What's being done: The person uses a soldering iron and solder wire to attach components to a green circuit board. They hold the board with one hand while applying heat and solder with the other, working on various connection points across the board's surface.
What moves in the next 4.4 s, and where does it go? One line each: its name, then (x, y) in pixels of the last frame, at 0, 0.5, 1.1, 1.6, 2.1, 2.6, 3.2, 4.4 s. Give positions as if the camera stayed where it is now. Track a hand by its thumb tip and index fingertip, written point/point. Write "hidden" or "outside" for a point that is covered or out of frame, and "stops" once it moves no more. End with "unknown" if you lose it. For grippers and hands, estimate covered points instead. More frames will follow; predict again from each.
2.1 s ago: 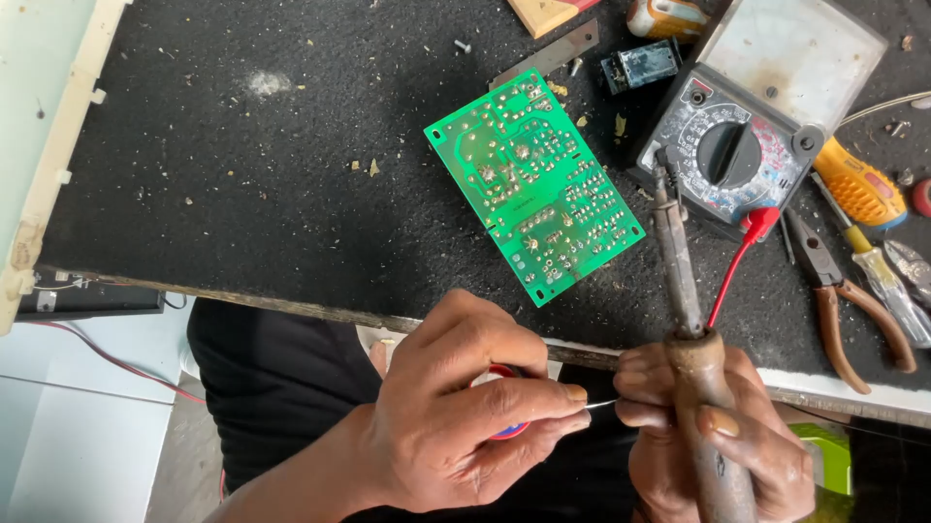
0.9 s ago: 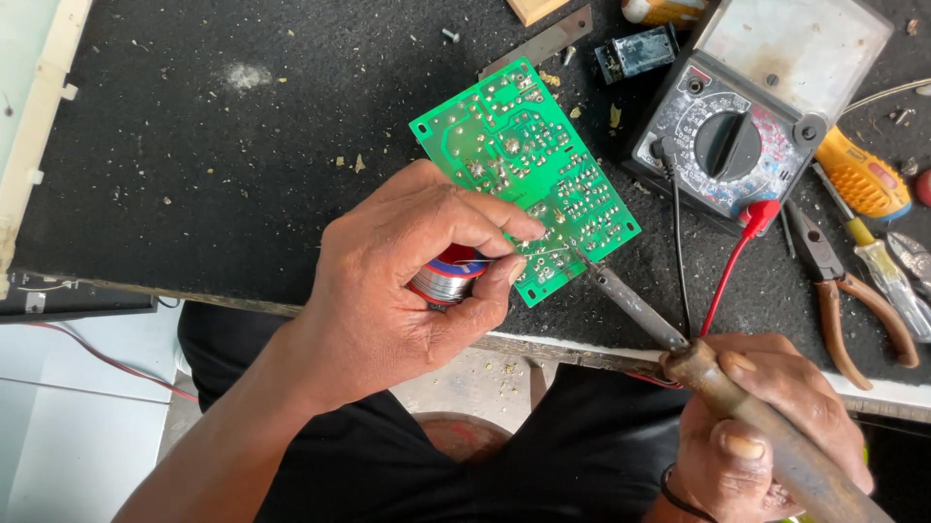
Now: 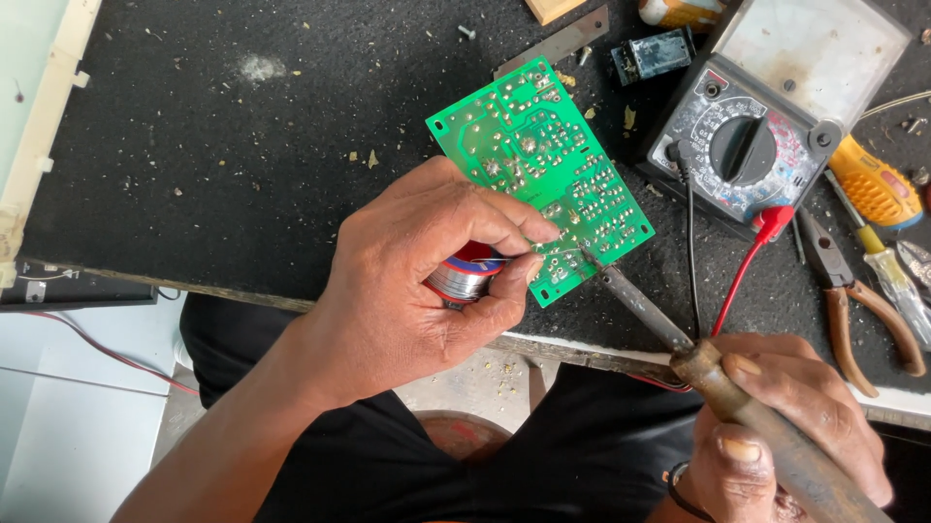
wooden-handled soldering iron: (698, 365) (700, 364) (699, 362) (700, 362) (719, 368) (709, 361) stops
red spool of solder wire: (467, 272) (470, 271) (471, 269) (474, 270) (468, 266) (487, 265) stops
left hand: (535, 249)/(514, 265) (537, 251)/(516, 263) (534, 247)/(515, 263) (532, 249)/(528, 254) (534, 242)/(517, 258) (549, 245)/(535, 256) stops
right hand: (733, 432)/(746, 371) (737, 432)/(747, 367) (736, 430)/(748, 364) (739, 434)/(751, 365) (762, 447)/(771, 374) (752, 428)/(760, 360) (738, 426)/(753, 359) (734, 425)/(750, 360)

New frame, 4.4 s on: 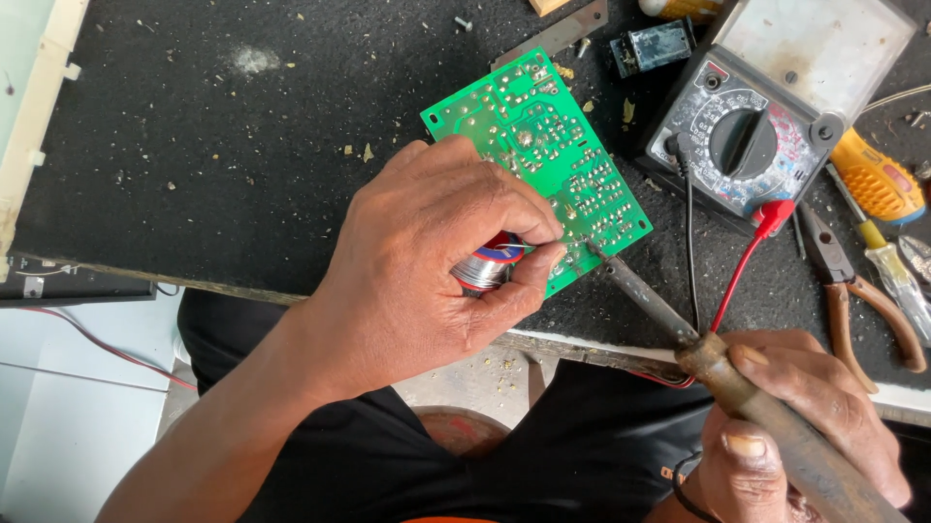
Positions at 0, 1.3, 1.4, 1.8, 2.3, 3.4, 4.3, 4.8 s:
wooden-handled soldering iron: (704, 356) (704, 356) (704, 357) (706, 355) (795, 390) (685, 387) stops
red spool of solder wire: (489, 261) (493, 260) (496, 261) (478, 253) (457, 283) (458, 282) stops
left hand: (545, 232)/(536, 256) (555, 233)/(534, 254) (559, 233)/(534, 254) (545, 227)/(528, 243) (535, 255)/(516, 264) (517, 245)/(486, 272) (514, 238)/(488, 267) (507, 235)/(486, 272)
right hand: (735, 424)/(751, 358) (737, 423)/(752, 359) (739, 423)/(751, 358) (740, 425)/(754, 355) (846, 492)/(858, 404) (729, 462)/(738, 391) (734, 469)/(743, 392) (734, 470)/(744, 392)

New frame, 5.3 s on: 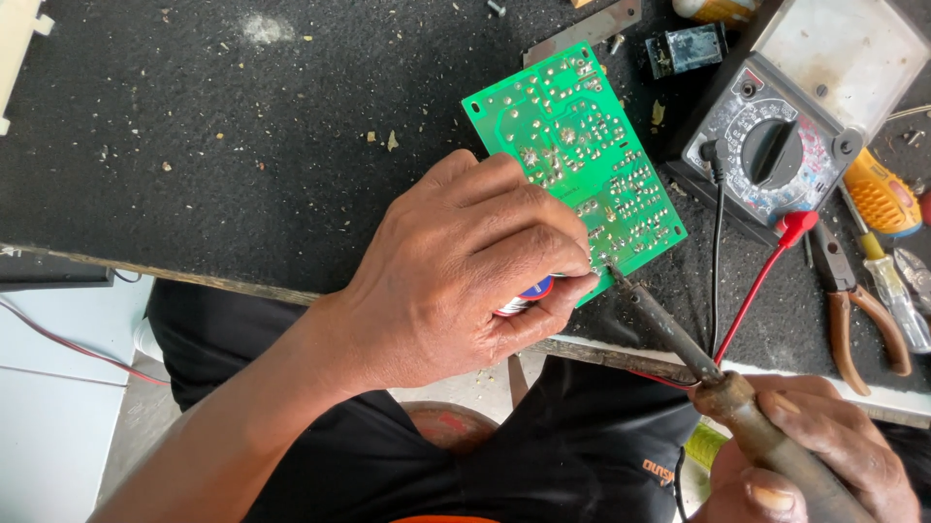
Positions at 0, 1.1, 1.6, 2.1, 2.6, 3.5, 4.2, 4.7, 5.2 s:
green circuit board: (575, 174) (589, 179) (627, 201) (644, 208) (652, 208) stops
wooden-handled soldering iron: (723, 397) (729, 285) (842, 264) (848, 254) (878, 398) (903, 343) (820, 419) (808, 410) (789, 386)
red spool of solder wire: (525, 289) (450, 154) (454, 282) (475, 319) (695, 426) (671, 313) (621, 145) (691, 138) (691, 143)
left hand: (572, 242)/(559, 273) (504, 112)/(492, 127) (497, 272)/(492, 268) (517, 305)/(517, 304) (793, 432)/(776, 428) (765, 324)/(755, 319) (699, 175)/(703, 168) (736, 155)/(705, 200) (738, 150)/(679, 202)
right hand: (779, 478)/(777, 398) (581, 332)/(708, 317) (732, 318)/(845, 300) (748, 284)/(839, 279) (810, 493)/(889, 481) (779, 361)/(893, 400) (856, 515)/(873, 445) (856, 509)/(850, 429) (816, 465)/(828, 395)

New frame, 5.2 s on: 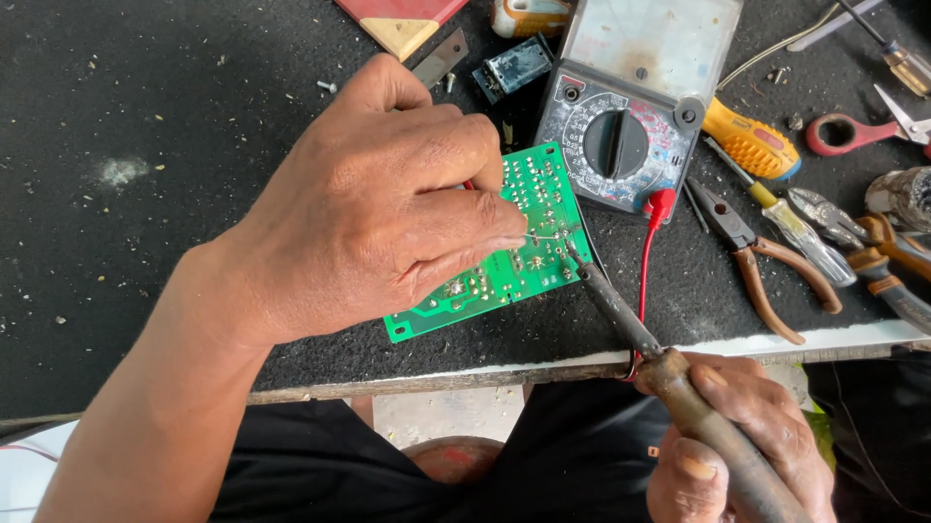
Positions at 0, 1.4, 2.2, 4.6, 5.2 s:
wooden-handled soldering iron: (665, 373) (655, 357) (656, 356) (712, 270) (716, 271)
red spool of solder wire: (467, 186) hidden hidden hidden (351, 184)
left hand: (515, 178)/(475, 241) (499, 164)/(482, 237) (500, 159)/(468, 236) unknown
right hand: (693, 451)/(706, 372) (674, 429)/(699, 356) (672, 427)/(698, 356) (641, 300)/(703, 304) (639, 300)/(704, 301)

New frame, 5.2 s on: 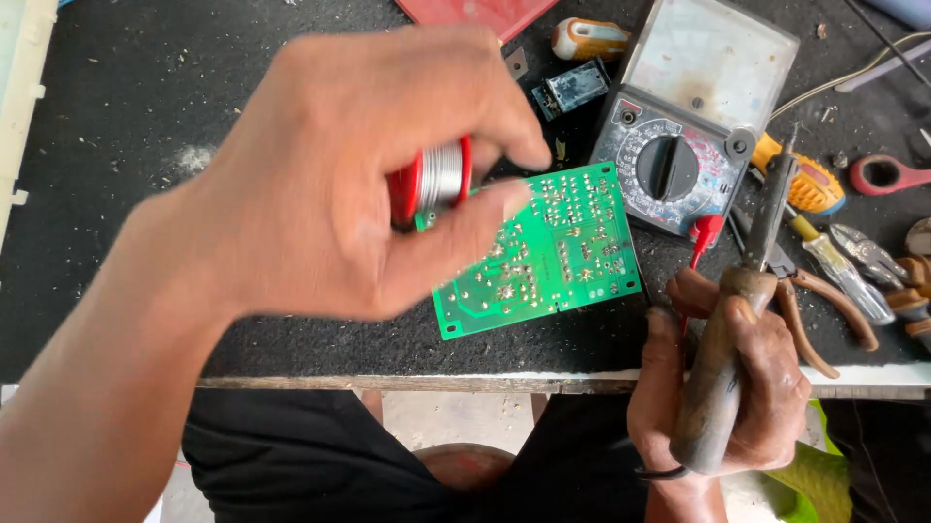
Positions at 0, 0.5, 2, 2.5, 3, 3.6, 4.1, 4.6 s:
wooden-handled soldering iron: (748, 288) (750, 287) (627, 362) (609, 357) (596, 351) (594, 349) (600, 349) (607, 350)
red spool of solder wire: (432, 177) (369, 91) (411, 176) stops
left hand: (511, 192)/(515, 184) (456, 119)/(433, 132) (453, 216)/(431, 216) (449, 217)/(427, 216) stops
right hand: (668, 312)/(735, 315) (675, 316)/(750, 327) (652, 422)/(666, 352) (624, 415)/(644, 346) (608, 406)/(630, 342) (608, 406)/(629, 337) (610, 404)/(633, 337) (623, 405)/(643, 339)

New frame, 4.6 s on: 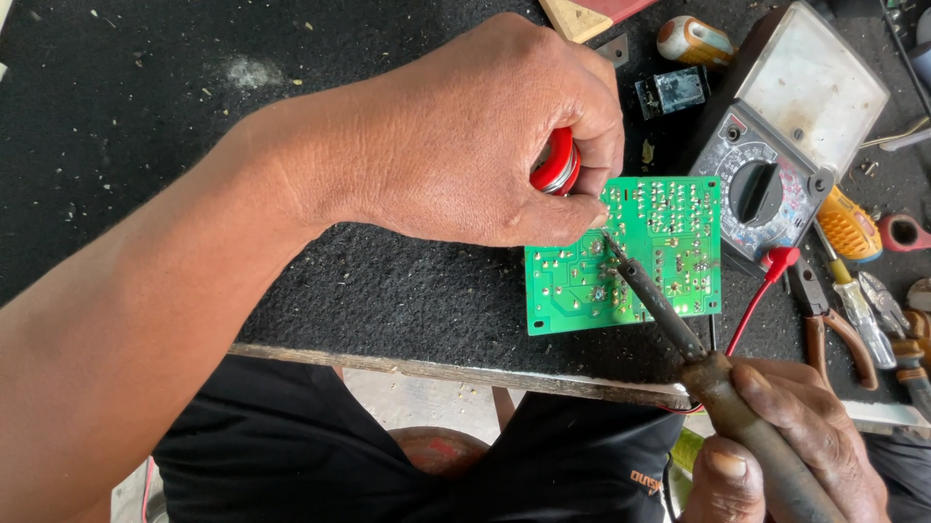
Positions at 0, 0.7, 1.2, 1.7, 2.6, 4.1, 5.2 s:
wooden-handled soldering iron: (708, 376) (765, 383) (734, 413) (712, 404) (718, 403) stops
red spool of solder wire: (554, 163) (551, 154) (554, 169) (554, 183) (555, 200) (551, 169) (555, 196)
left hand: (583, 209)/(568, 206) (591, 207)/(580, 207) (590, 227)/(581, 229) (579, 232)/(576, 249) (581, 240)/(567, 261) (584, 212)/(561, 217) (591, 246)/(568, 252)
right hand: (732, 437)/(748, 370) (789, 463)/(816, 399) (766, 476)/(788, 420) (745, 476)/(756, 408) (759, 469)/(765, 403) (748, 471)/(764, 400) (749, 476)/(770, 401)

